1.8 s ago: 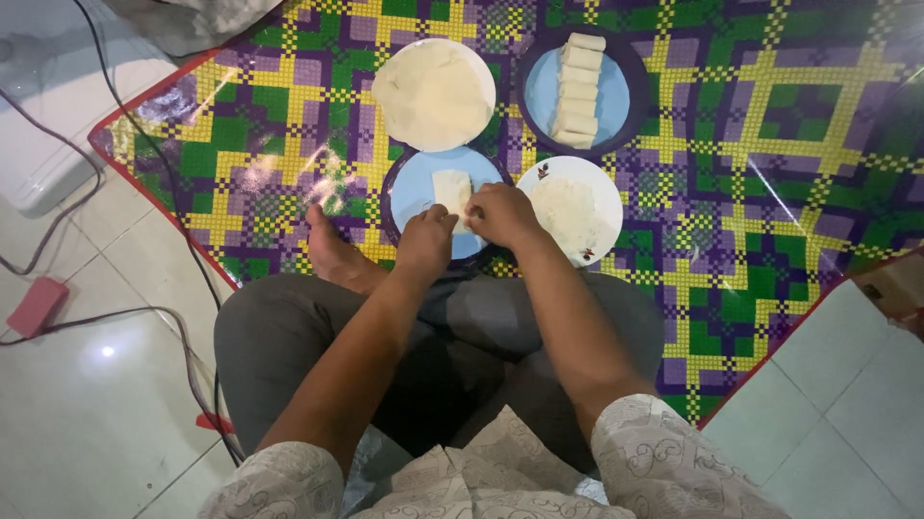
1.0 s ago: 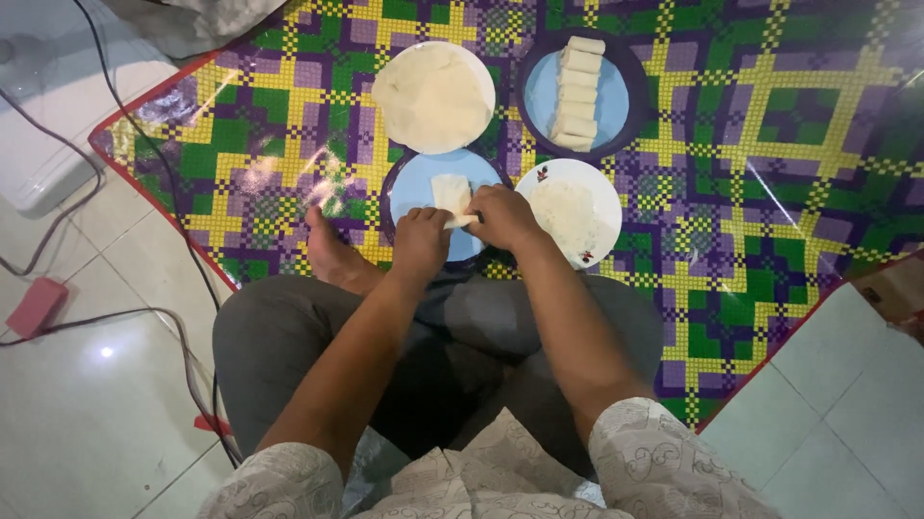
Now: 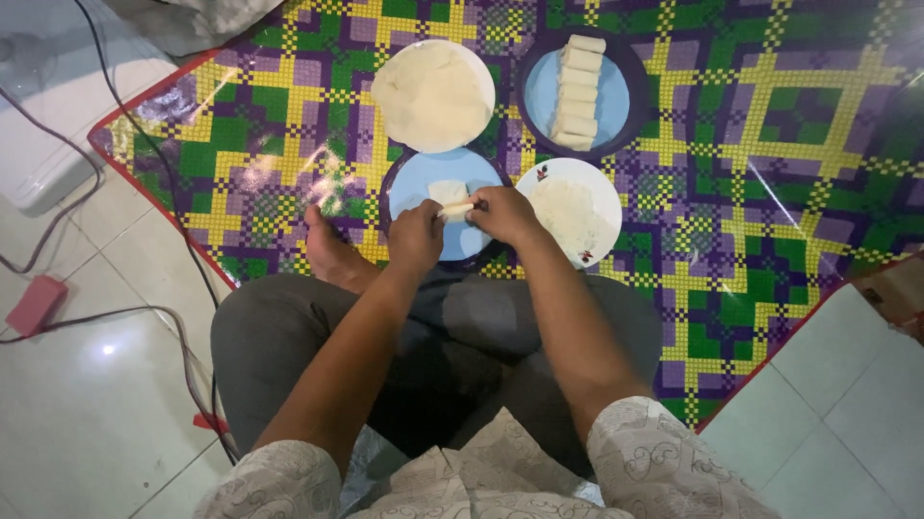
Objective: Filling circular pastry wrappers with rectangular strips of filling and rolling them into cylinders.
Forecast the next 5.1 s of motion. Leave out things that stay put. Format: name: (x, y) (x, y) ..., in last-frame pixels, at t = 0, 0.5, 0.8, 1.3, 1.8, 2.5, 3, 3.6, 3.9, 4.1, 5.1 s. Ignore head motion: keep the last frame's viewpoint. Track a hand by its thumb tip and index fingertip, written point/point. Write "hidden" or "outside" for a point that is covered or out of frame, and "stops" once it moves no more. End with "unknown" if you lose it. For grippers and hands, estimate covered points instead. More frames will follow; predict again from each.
rolled pastry wrapper with filling: (455, 206) (453, 211) (453, 212) (454, 220) (453, 208) (455, 210) (455, 210) (459, 211) (466, 190) (492, 162) (610, 95)
left hand: (437, 221)/(437, 213) (437, 221)/(429, 214) (438, 218)/(440, 213) (447, 236)/(441, 221) (439, 219)/(432, 206) (448, 222)/(437, 224) (451, 229)/(440, 217) (457, 228)/(446, 213) (455, 197)/(440, 186) (471, 151)/(466, 152) (596, 96)/(582, 92)
right hand: (471, 217)/(470, 207) (470, 216)/(469, 204) (469, 215)/(468, 204) (469, 235)/(467, 217) (466, 211)/(470, 208) (462, 208)/(472, 203) (461, 210)/(468, 200) (463, 204)/(464, 195) (470, 187)/(467, 176) (499, 158)/(498, 141) (605, 108)/(624, 91)

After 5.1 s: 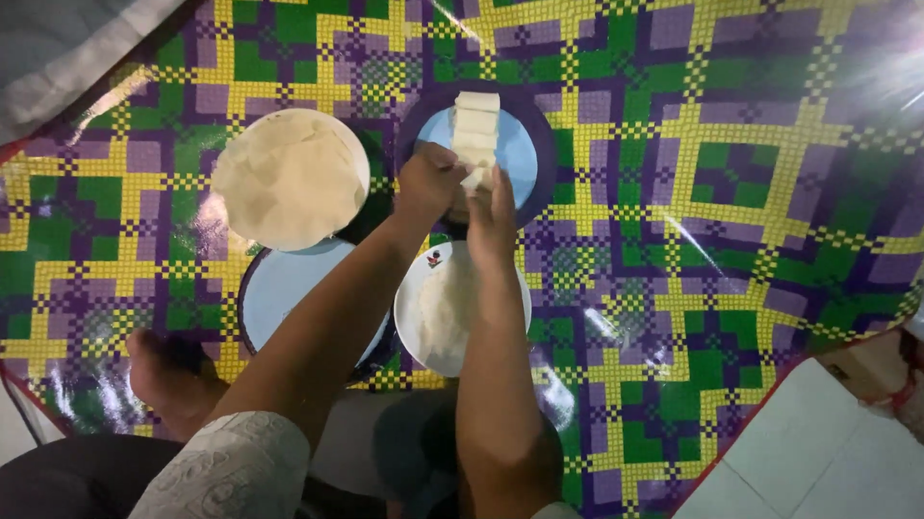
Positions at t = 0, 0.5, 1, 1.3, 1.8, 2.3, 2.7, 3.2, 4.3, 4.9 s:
rolled pastry wrapper with filling: (474, 174) (469, 183) (456, 184) stops
thin round pastry wrapper: hidden hidden hidden (254, 191) (261, 188) (230, 284) (217, 412) (283, 389) (282, 310) (285, 312)
left hand: (467, 169)/(452, 163) (456, 171)/(457, 168) (372, 212)/(359, 196) (281, 260)/(268, 230) (270, 247)/(271, 237) (141, 265)/(150, 270) (180, 394)/(210, 381) (204, 383)/(239, 357) (246, 349)/(251, 306) (291, 368)/(268, 300)
right hand: (469, 190)/(498, 163) (467, 198)/(482, 163) (449, 197)/(458, 161) (354, 238)/(347, 210) (359, 246)/(356, 218) (330, 268)/(340, 193) (285, 341)/(279, 309) (354, 310)/(356, 314) (325, 312)/(331, 270) (291, 350)/(306, 291)

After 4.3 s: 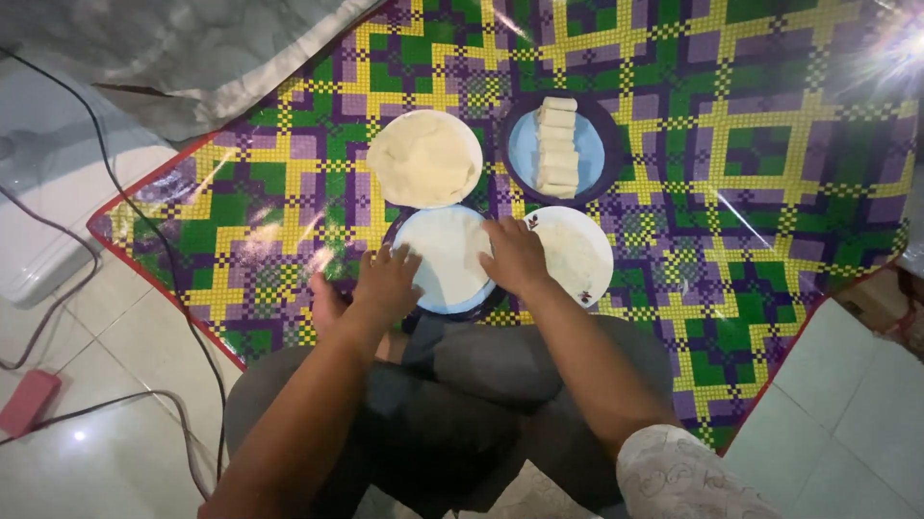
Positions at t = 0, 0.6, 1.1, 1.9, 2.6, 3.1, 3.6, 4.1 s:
left hand: (417, 288)/(416, 258) (447, 305)/(426, 255) (441, 292)/(428, 242) (442, 297)/(429, 253) (446, 307)/(429, 257) (446, 297)/(438, 250) stops
right hand: (483, 256)/(485, 226) (454, 286)/(459, 246) (455, 281)/(455, 239) (454, 282)/(455, 239) (457, 278)/(458, 240) (460, 280)/(457, 240) (459, 283)/(457, 244) (470, 289)/(459, 254)

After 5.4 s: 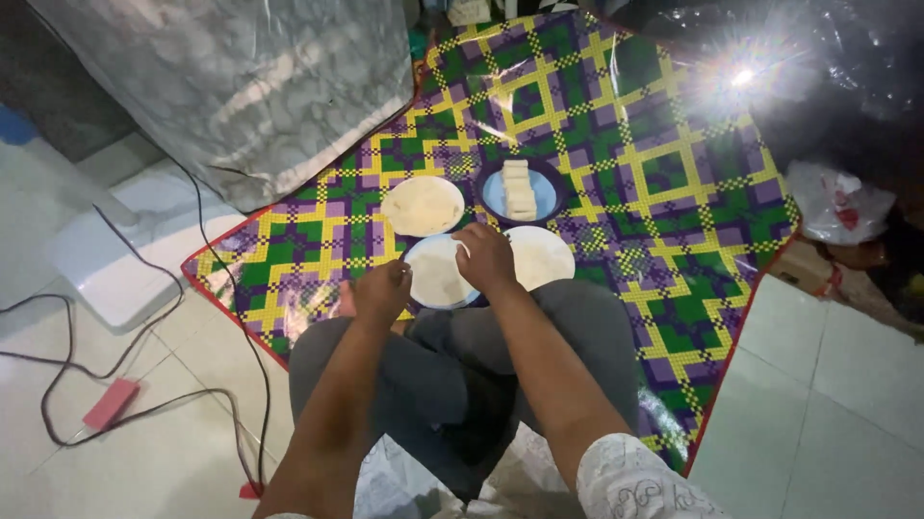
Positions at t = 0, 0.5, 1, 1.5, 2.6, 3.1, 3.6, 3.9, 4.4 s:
thin round pastry wrapper: (437, 272) (446, 263) (442, 246) (429, 252) stops
left hand: (407, 277)/(408, 272) (401, 280)/(398, 258) (451, 265)/(454, 244) (512, 268)/(506, 239) (517, 292)/(504, 271) (514, 281)/(508, 260) (508, 270)/(509, 252) (508, 262)/(503, 244) (506, 254)/(500, 245)
right hand: (460, 247)/(451, 238) (481, 240)/(477, 225) (570, 184)/(573, 178) (525, 252)/(520, 248) (516, 270)/(515, 274) (515, 264)/(516, 263) (519, 266)/(512, 261) (518, 269)/(508, 255) (511, 271)/(509, 262)

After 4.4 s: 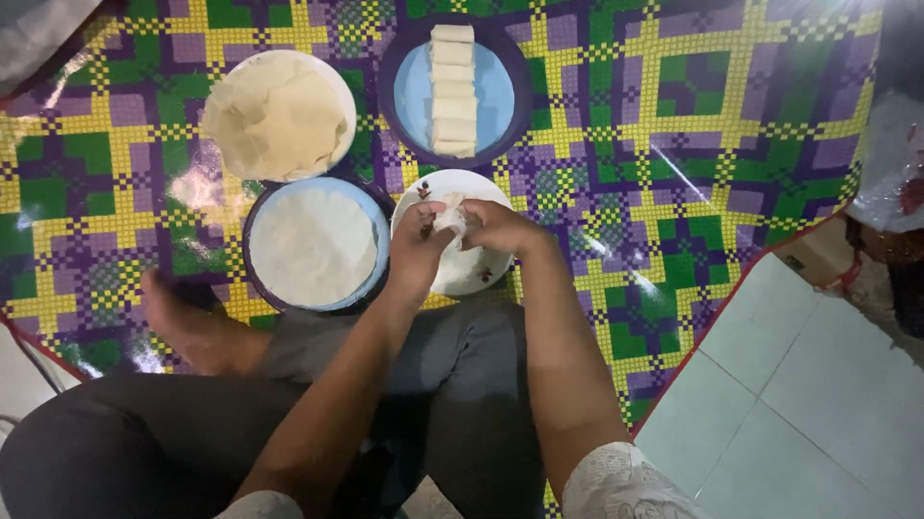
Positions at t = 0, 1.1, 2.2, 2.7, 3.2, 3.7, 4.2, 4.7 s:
clump of white shredded filling: (450, 221) (460, 225) (460, 223) (461, 221) (460, 222) (453, 220) (322, 258) (309, 280)
left hand: (451, 230)/(441, 210) (445, 238)/(441, 211) (447, 238)/(440, 221) (450, 237)/(442, 231) (463, 234)/(448, 212) (446, 227)/(444, 218) (314, 274)/(309, 255) (302, 294)/(304, 272)
right hand: (457, 243)/(455, 218) (478, 220)/(469, 213) (467, 220)/(469, 201) (488, 212)/(478, 203) (467, 210)/(453, 198) (460, 204)/(448, 190) (316, 249)/(313, 239) (288, 262)/(291, 256)

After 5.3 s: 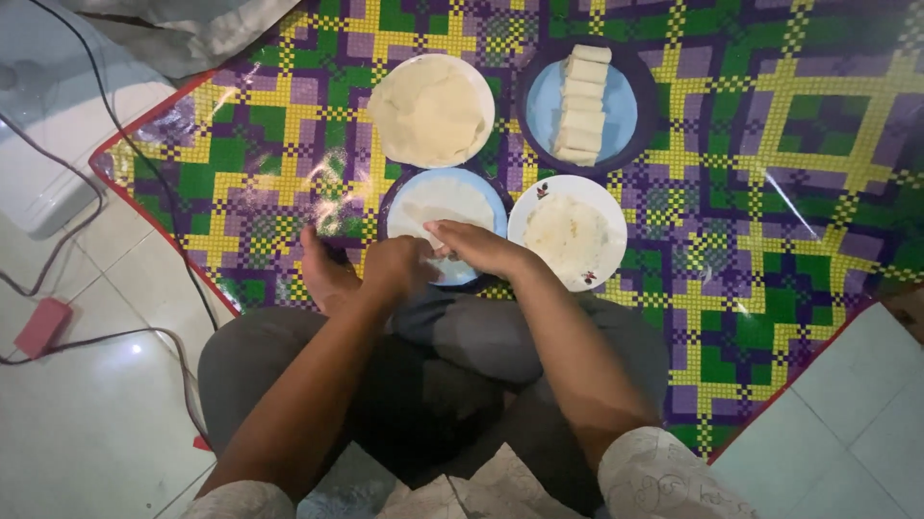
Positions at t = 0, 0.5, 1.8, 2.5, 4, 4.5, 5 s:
left hand: (430, 274)/(428, 261) (432, 263)/(428, 257) (424, 260)/(428, 245) (437, 253)/(427, 252) (436, 263)/(433, 259) stops
right hand: (430, 219)/(430, 223) (431, 227)/(425, 228) (438, 242)/(430, 223) (411, 233)/(409, 215) (454, 250)/(433, 211) (454, 252)/(433, 215) (459, 251)/(441, 217)

